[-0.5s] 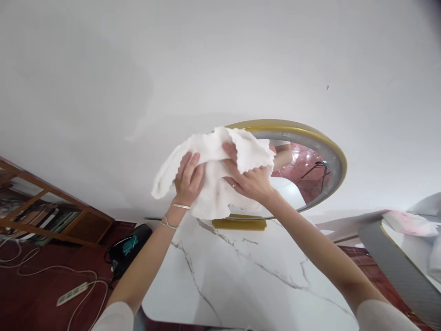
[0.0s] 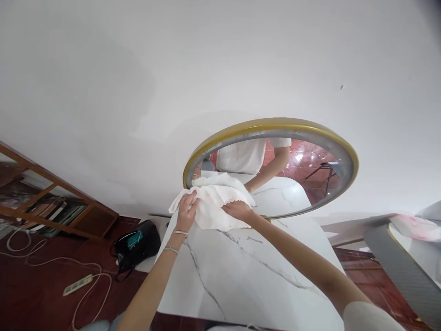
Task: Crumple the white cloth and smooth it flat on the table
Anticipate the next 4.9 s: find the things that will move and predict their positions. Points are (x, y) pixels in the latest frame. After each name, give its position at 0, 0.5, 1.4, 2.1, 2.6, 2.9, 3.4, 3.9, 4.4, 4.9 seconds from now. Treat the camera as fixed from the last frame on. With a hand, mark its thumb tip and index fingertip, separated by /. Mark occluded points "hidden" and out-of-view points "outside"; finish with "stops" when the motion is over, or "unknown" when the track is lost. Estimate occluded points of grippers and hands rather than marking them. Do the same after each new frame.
white cloth with scalloped edges: (210, 206) (218, 221) (215, 227) (215, 227) (216, 228) (216, 231) (238, 249) (313, 305) (296, 279) (300, 262)
left hand: (195, 205)/(201, 200) (204, 226)/(210, 221) (191, 222)/(188, 221) (191, 223)/(190, 225) (191, 227)/(189, 228) (183, 230)/(183, 231) (193, 236)/(190, 240) (264, 231)/(269, 228) (288, 249)/(291, 238) (295, 233)/(291, 218)
right hand: (224, 207)/(226, 210) (230, 229)/(231, 232) (239, 223)/(246, 224) (237, 219)/(243, 223) (237, 218)/(241, 226) (244, 222)/(246, 226) (297, 259)/(294, 255) (363, 253)/(360, 253) (303, 253)/(304, 240) (301, 233)/(300, 222)

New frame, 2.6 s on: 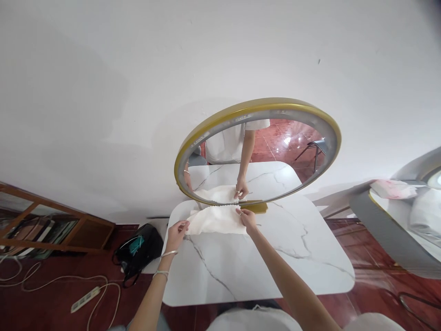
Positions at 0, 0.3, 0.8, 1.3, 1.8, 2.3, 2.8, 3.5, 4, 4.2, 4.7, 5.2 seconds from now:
white cloth with scalloped edges: (216, 220) (216, 223) (238, 236) (312, 271) (295, 253) (297, 237) (295, 230) (307, 263) (299, 227) (299, 227) (312, 257) (314, 256)
left hand: (190, 223)/(190, 224) (183, 227)/(183, 228) (193, 231)/(191, 235) (261, 215)/(266, 211) (285, 228)/(287, 217) (290, 213)/(285, 199) (285, 204)/(280, 193) (301, 268)/(300, 249) (308, 251)/(302, 230) (310, 251)/(302, 229) (314, 286)/(311, 261) (322, 291)/(318, 262)
right hand: (235, 207)/(240, 214) (242, 209)/(245, 213) (293, 235)/(291, 231) (350, 219)/(348, 219) (299, 229)/(299, 217) (295, 212)/(294, 201) (289, 204)/(287, 194) (305, 242)/(298, 227) (292, 203)/(284, 194) (295, 204)/(288, 196) (322, 259)/(323, 242) (320, 256)/(321, 239)

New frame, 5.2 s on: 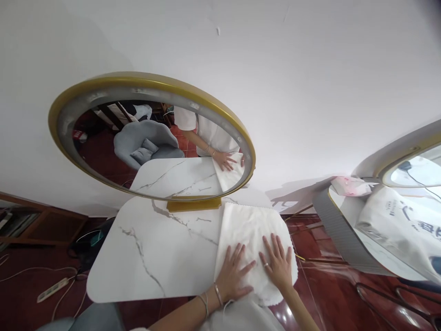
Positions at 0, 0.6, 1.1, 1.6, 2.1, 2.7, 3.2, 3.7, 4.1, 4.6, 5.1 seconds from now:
white cloth with scalloped edges: (254, 253) (210, 252) (192, 255) (213, 253) (187, 251) (140, 265) (145, 240) (145, 236) (132, 263) (136, 268) (142, 247)
left hand: (252, 288)/(254, 260) (204, 292)/(208, 264) (184, 286)/(189, 264) (201, 264)/(205, 246) (175, 256)/(178, 241) (129, 259)/(131, 243) (144, 214)/(145, 203) (145, 209)/(146, 199) (133, 236)/(135, 224) (121, 281)/(125, 264) (134, 244)/(136, 232)
right hand: (262, 253)/(264, 236) (215, 251)/(215, 235) (200, 262)/(195, 247) (215, 267)/(218, 250) (195, 242)/(200, 228) (150, 249)/(155, 235) (151, 214)/(156, 205) (149, 210)/(155, 200) (135, 249)/(132, 231) (135, 264)/(134, 245) (145, 237)/(149, 226)

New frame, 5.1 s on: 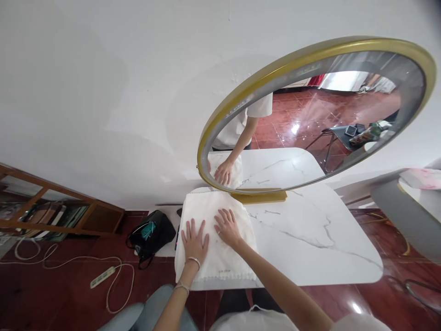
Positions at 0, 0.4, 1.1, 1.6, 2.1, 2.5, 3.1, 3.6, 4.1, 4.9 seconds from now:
white cloth with scalloped edges: (213, 237) (210, 253) (214, 229) (236, 252) (250, 245) (252, 246) (247, 245) (246, 244) (245, 243) (237, 179)
left hand: (204, 234)/(203, 222) (198, 258)/(196, 244) (206, 217)/(203, 207) (221, 252)/(218, 238) (236, 239)/(233, 227) (223, 219)/(223, 212) (215, 219)/(205, 208) (221, 222)/(219, 222) (211, 222)/(211, 223) (216, 183)/(208, 171)
right hand: (214, 228)/(213, 217) (209, 291)/(204, 256) (214, 237)/(211, 221) (235, 278)/(230, 256) (251, 251)/(246, 240) (272, 218)/(273, 207) (270, 216)/(275, 210) unknown

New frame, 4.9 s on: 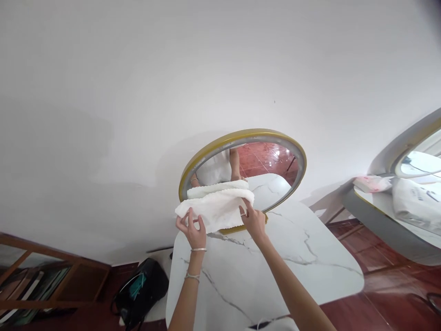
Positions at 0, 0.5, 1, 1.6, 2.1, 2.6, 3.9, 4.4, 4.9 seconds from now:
white cloth with scalloped edges: (217, 210) (219, 210) (217, 215) (211, 194) (204, 178) (247, 151) (274, 162) (274, 197) (282, 181)
left hand: (200, 216)/(193, 207) (205, 216)/(199, 211) (202, 220)/(197, 218) (192, 199)/(186, 196) (185, 191)/(183, 184) (234, 149)/(234, 136) (270, 165)/(274, 150) (268, 202)/(277, 200) (273, 181)/(281, 176)
right hand: (243, 208)/(241, 198) (229, 210)/(233, 197) (234, 211)/(227, 211) (219, 187)/(211, 189) (200, 175)/(187, 166) (256, 147)/(263, 132) (273, 166)/(278, 158) (279, 195)/(281, 193) (282, 179)/(292, 181)

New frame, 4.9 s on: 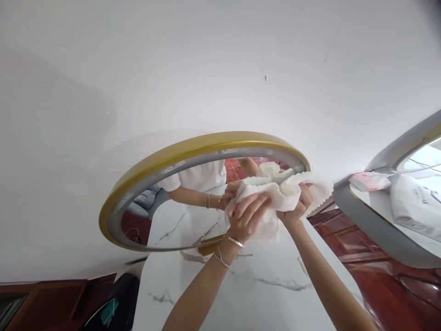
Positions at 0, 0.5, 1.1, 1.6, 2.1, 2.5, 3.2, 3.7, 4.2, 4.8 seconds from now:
white cloth with scalloped edges: (274, 202) (280, 182) (260, 228) (256, 228) (258, 190) (254, 193) (243, 237) (243, 225) (229, 188) (217, 222)
left hand: (263, 206)/(274, 203) (267, 189)/(283, 176) (247, 240)/(257, 236) (245, 233)/(252, 233) (240, 196)/(249, 188) (229, 198)/(242, 192) (228, 248)/(232, 243) (230, 240)/(233, 236) (191, 209)/(204, 207) (197, 237)/(194, 227)
right hand: (274, 195)/(287, 197) (288, 185)/(293, 184) (264, 229)/(265, 223) (267, 225)/(265, 221) (283, 187)/(283, 185) (255, 193)/(265, 183) (249, 236)/(247, 231) (252, 223)/(246, 222) (240, 188)/(240, 171) (231, 222)/(214, 218)

